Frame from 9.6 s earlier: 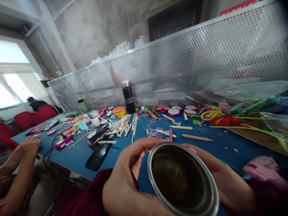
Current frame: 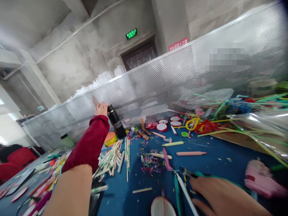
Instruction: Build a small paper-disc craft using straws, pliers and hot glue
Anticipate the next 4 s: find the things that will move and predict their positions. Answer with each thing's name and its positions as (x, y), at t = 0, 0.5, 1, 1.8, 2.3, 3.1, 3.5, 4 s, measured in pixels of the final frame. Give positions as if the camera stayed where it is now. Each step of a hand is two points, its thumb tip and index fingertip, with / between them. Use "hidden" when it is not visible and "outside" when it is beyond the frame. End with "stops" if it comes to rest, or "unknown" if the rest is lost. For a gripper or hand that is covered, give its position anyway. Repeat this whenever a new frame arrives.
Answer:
white paper disc with red rim and stripe: (163, 208) (163, 208) (163, 211) (168, 184) (166, 179) (164, 178) (164, 178) (165, 180)
left hand: (107, 104)/(105, 102) outside/(133, 175) outside/(161, 191) (161, 196)/(148, 167) (160, 181)/(160, 177) (165, 185)/(164, 181) (166, 186)/(163, 175) (165, 186)/(163, 178)
right hand: (197, 195)/(190, 190) (184, 186)/(188, 189) (183, 178)/(186, 182) (177, 187)/(186, 196) (177, 186)/(182, 190) (176, 193)/(175, 185) (175, 194)/(176, 186) (176, 193)/(175, 187)

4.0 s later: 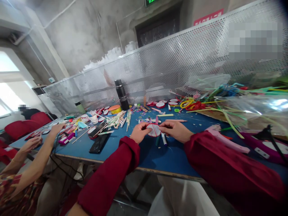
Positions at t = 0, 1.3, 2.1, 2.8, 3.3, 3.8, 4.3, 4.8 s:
white paper disc with red rim and stripe: (153, 130) (154, 132) (154, 132) (153, 133) (144, 129) (149, 138) (150, 142) (150, 142)
left hand: (152, 129)/(153, 127) (153, 129)/(153, 128) (155, 134)/(153, 126) (151, 128)/(150, 127) (142, 126)/(140, 125) (146, 133)/(146, 131) (148, 136)/(147, 136) (138, 131)/(138, 132)
right hand: (157, 128)/(159, 130) (157, 129)/(160, 131) (157, 128)/(160, 131) (157, 130)/(160, 132) (160, 133)/(157, 133) (160, 137)/(160, 138) (162, 130)/(163, 133) (162, 127)/(163, 130)

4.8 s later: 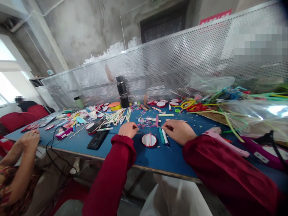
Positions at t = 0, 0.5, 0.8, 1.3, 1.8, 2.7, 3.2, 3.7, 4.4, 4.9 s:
pink hot glue gun: (216, 133) (216, 133) (216, 133) (216, 133) (216, 133) (216, 133) (216, 133) (213, 135) (254, 127) (238, 138)
left hand: (138, 129)/(137, 129) (137, 129)/(137, 131) (136, 125)/(139, 125) (143, 125)/(141, 128) (143, 128)/(142, 129) (142, 128)/(143, 128) (141, 131)/(142, 129) stops
right hand: (162, 126)/(163, 129) (162, 125)/(162, 129) (162, 126)/(162, 129) (162, 127)/(163, 130) (162, 127)/(162, 130) (226, 117)/(222, 118) (243, 143)/(242, 142) (223, 141)/(226, 141) (254, 131)/(244, 140) (226, 145)/(233, 152)

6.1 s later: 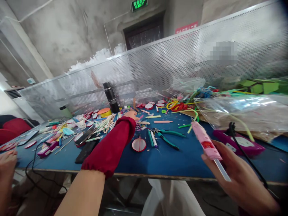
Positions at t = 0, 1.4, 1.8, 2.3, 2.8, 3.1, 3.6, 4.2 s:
pink hot glue gun: (206, 142) (182, 130) (167, 133) (162, 137) stops
left hand: (139, 119)/(137, 118) (141, 123)/(139, 123) (144, 128)/(140, 126) stops
right hand: (202, 154)/(200, 142) (174, 137)/(176, 143) (166, 139)/(163, 143) (162, 139)/(157, 143) (161, 139)/(155, 144) (161, 139)/(156, 144) stops

